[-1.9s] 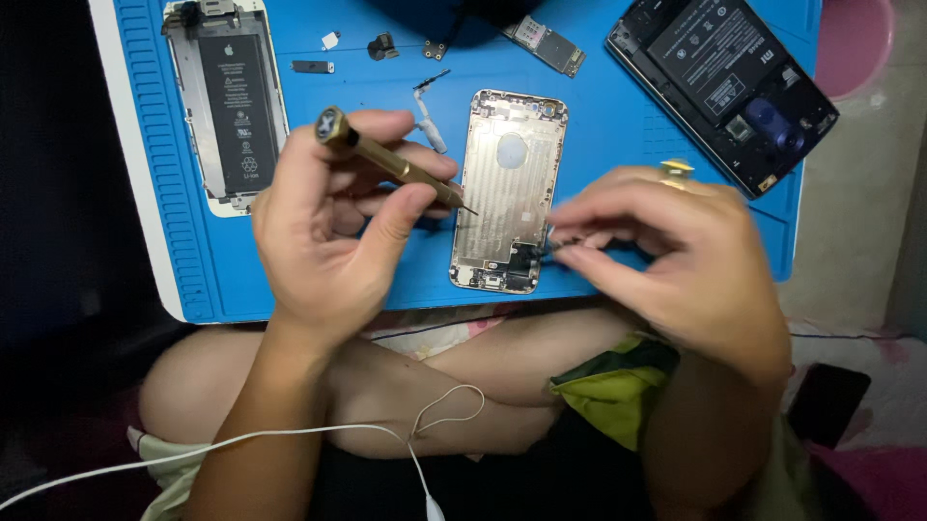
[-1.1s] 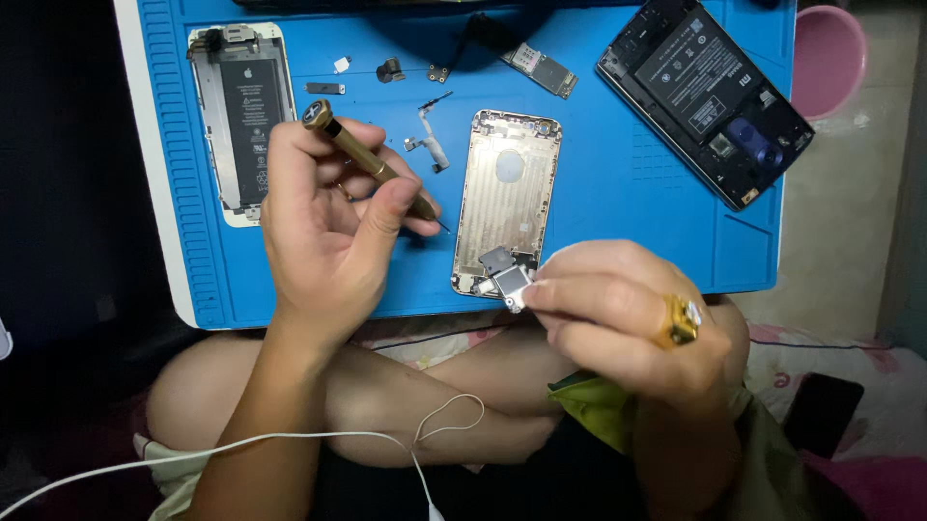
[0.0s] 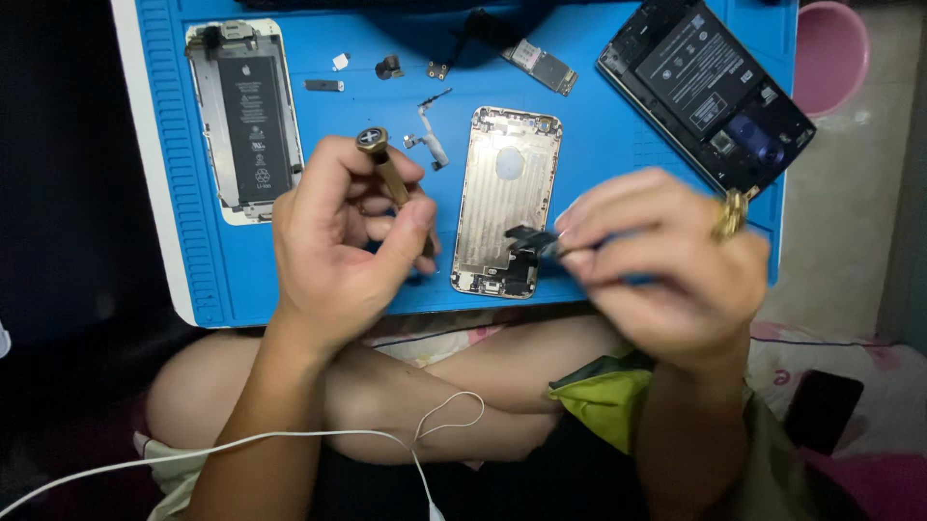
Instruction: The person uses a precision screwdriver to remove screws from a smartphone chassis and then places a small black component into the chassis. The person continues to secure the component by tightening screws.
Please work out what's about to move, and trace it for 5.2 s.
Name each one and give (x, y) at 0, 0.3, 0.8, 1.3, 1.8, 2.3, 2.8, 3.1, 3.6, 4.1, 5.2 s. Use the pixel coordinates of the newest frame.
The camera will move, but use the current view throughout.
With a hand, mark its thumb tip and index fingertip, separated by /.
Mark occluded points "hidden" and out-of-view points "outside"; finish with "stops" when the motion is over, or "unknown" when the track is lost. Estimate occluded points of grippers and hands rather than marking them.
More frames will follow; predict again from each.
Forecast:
gold precision screwdriver: (394, 184) (411, 188) (458, 223) (462, 223) (463, 222) (476, 250) (483, 252) (479, 249) (438, 199) (441, 200) (462, 204)
small black speaker component: (533, 240) (512, 279) (516, 267) (515, 269) (516, 272) (517, 272) (517, 270) (517, 270) (517, 272) (517, 268) (508, 261)
left hand: (428, 203)/(402, 178) (438, 206)/(413, 200) (472, 238)/(449, 235) (479, 245)/(459, 233) (479, 244)/(459, 232) (489, 274)/(465, 260) (494, 277)/(475, 261) (495, 272)/(470, 261) (459, 211)/(442, 191) (467, 225)/(397, 138) (486, 231)/(436, 156)
right hand: (558, 252)/(581, 269) (530, 278)/(551, 267) (535, 264)/(541, 257) (537, 263)/(539, 255) (531, 260)/(529, 250) (515, 278)/(525, 250) (523, 278)/(540, 256) (518, 286)/(548, 273) (505, 309)/(540, 268) (506, 308)/(547, 259) (495, 303)/(539, 254)

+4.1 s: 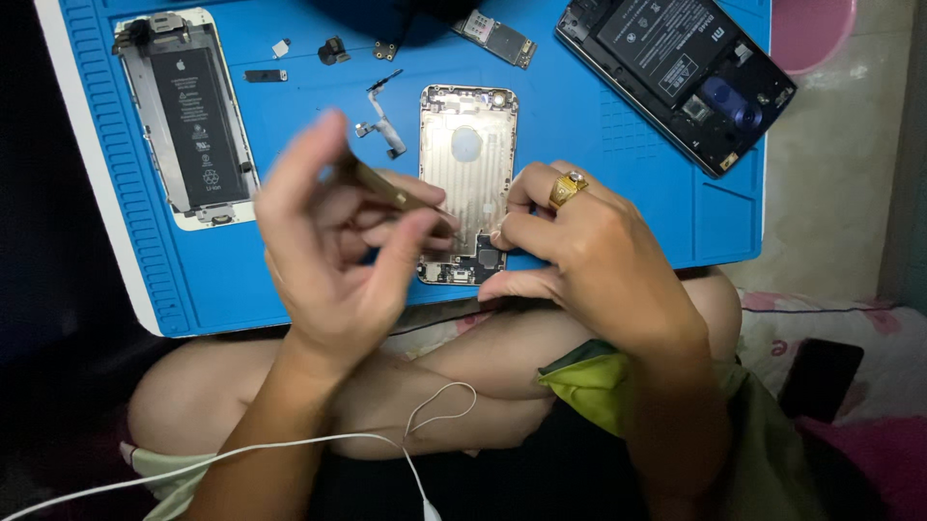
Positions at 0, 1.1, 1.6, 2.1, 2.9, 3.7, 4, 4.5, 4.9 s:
gold precision screwdriver: (391, 191) (417, 193) hidden hidden hidden hidden hidden hidden (257, 170)
left hand: (425, 215)/(333, 127) (448, 220)/(382, 144) (496, 262)/(478, 233) (466, 250)/(495, 229) (486, 261)/(516, 239) (491, 259)/(513, 237) (485, 271)/(528, 251) (488, 249)/(510, 222) (308, 176)/(134, 117)
right hand: (480, 298)/(518, 244) (469, 293)/(510, 240) (459, 268)/(509, 238) (463, 269)/(504, 231) (467, 253)/(523, 241) (469, 260)/(520, 240) (477, 241)/(521, 240) (468, 270)/(516, 237) (474, 274)/(505, 232)

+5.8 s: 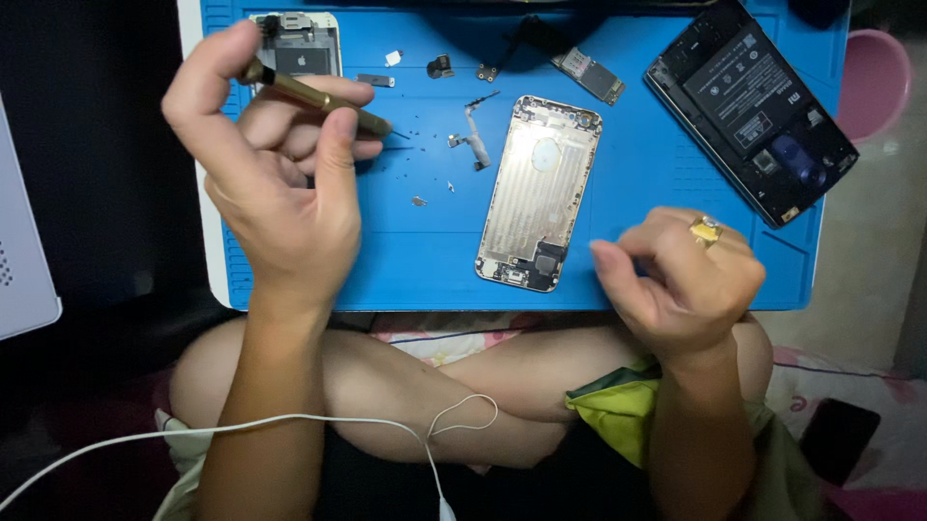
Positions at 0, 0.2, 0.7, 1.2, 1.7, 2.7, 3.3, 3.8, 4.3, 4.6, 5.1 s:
gold precision screwdriver: (322, 101) (320, 97) (332, 96) (449, 190) (464, 195) (474, 221) (514, 238) (538, 239) (563, 268) (564, 264) (565, 258)
small black speaker component: (546, 260) (546, 260) (546, 260) (546, 260) (546, 260) (546, 260) (562, 253) stops
left hand: (335, 102)/(241, 42) (336, 99)/(252, 47) (343, 100)/(281, 55) (474, 203)/(391, 130) (486, 207)/(411, 140) (491, 241)/(425, 183) (515, 256)/(500, 222) (527, 259)/(524, 233) (568, 282)/(590, 274) (567, 297)/(591, 271) (567, 291)/(597, 282)
right hand: (598, 237)/(622, 255) (644, 242)/(620, 245) (586, 216)/(592, 211) (535, 231)/(552, 211) (525, 235)/(547, 228) (547, 230)/(549, 223) (539, 235)/(544, 225) (542, 236)/(542, 225) (528, 252)/(544, 229) (535, 236)/(541, 227) (540, 239)/(541, 228)

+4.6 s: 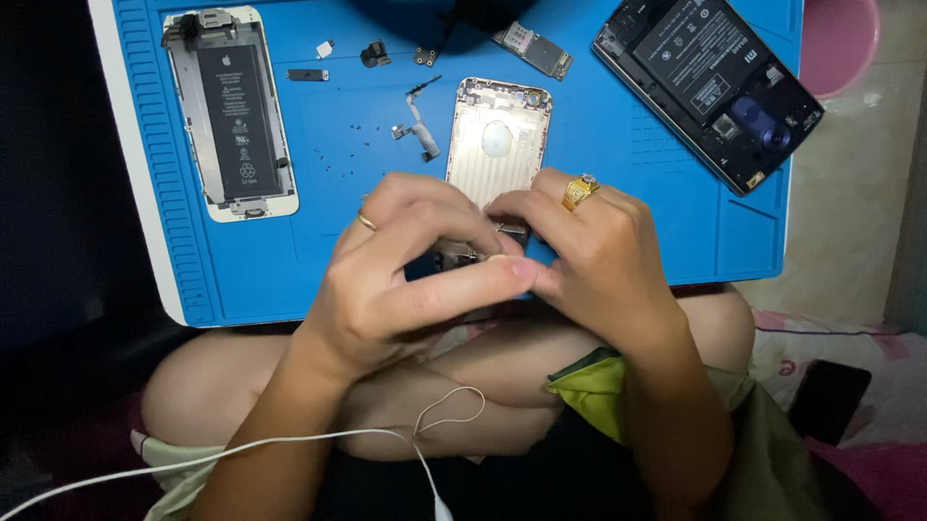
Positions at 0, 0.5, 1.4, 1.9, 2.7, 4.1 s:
gold precision screwdriver: (504, 258) (506, 250) (509, 238) (482, 229) (446, 216) (552, 248)
left hand: (509, 292)/(531, 263) (515, 284)/(542, 272) (487, 266)/(521, 243) (486, 253)/(511, 249) (463, 249)/(416, 180) (565, 256)/(586, 244)
right hand: (490, 226)/(497, 216) (498, 229)/(497, 217) (527, 230)/(519, 239) (531, 240)/(538, 252) (531, 243)/(535, 250) (536, 240)/(550, 250)

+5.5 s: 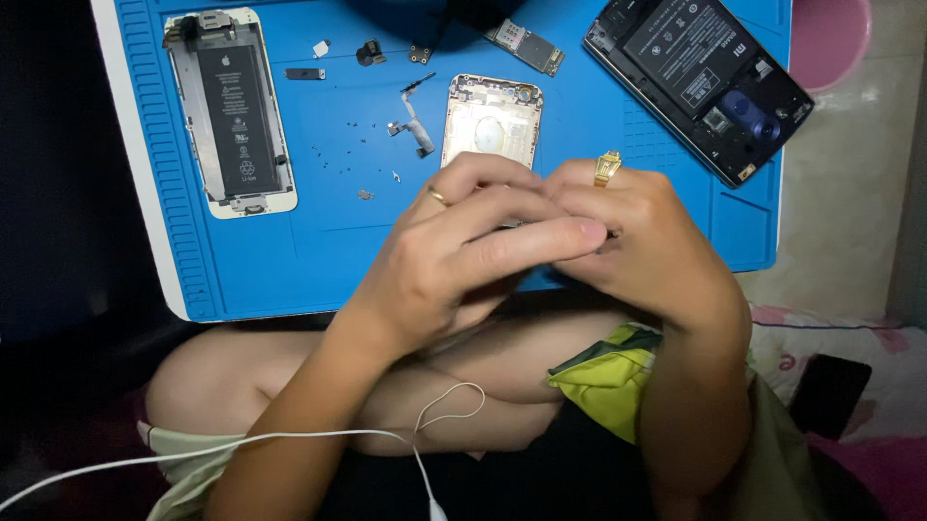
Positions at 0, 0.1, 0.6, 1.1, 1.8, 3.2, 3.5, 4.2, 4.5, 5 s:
gold precision screwdriver: hidden hidden hidden (228, 96) (195, 75) (250, 85) (253, 86) (414, 161) (415, 162) (438, 189)
left hand: (542, 246)/(588, 226) (554, 238)/(589, 231) (543, 235)/(579, 222) (253, 99)/(96, 30) (212, 80)/(67, 15) (264, 81)/(156, 30) (262, 85)/(159, 33) (424, 170)/(349, 105) (426, 173)/(352, 105) (453, 208)/(386, 159)
right hand: (529, 227)/(545, 236) (532, 229)/(548, 241) (546, 229)/(544, 238) (513, 242)/(516, 231) (518, 242)/(509, 237) (517, 214)/(512, 218) (516, 214)/(512, 215) (484, 216)/(498, 215) stops

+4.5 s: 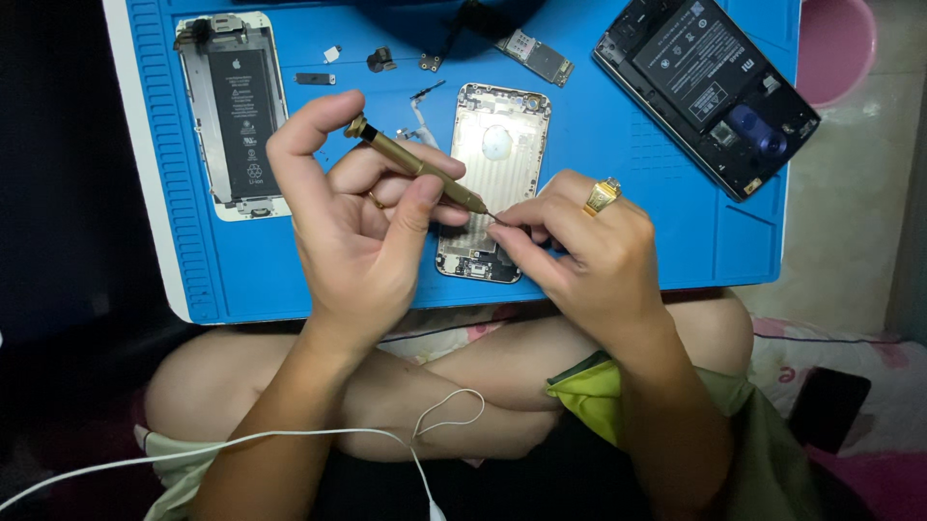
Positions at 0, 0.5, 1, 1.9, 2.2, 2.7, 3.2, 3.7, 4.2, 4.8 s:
gold precision screwdriver: (422, 171) (444, 198) (440, 195) (439, 207) (429, 216) (448, 232) (456, 232) (471, 241) (481, 256) (485, 256)
left hand: (432, 182)/(360, 113) (458, 217)/(393, 168) (451, 211)/(383, 164) (460, 226)/(396, 175) (451, 240)/(391, 187) (464, 257)/(439, 225) (467, 255)/(443, 229) (478, 266)/(468, 251) (482, 291)/(490, 262) (486, 274)/(492, 264)
right hand: (492, 220)/(507, 226) (493, 221)/(508, 224) (492, 223)/(509, 226) (483, 234)/(503, 210) (507, 229)/(497, 217) (493, 241)/(497, 224) stops

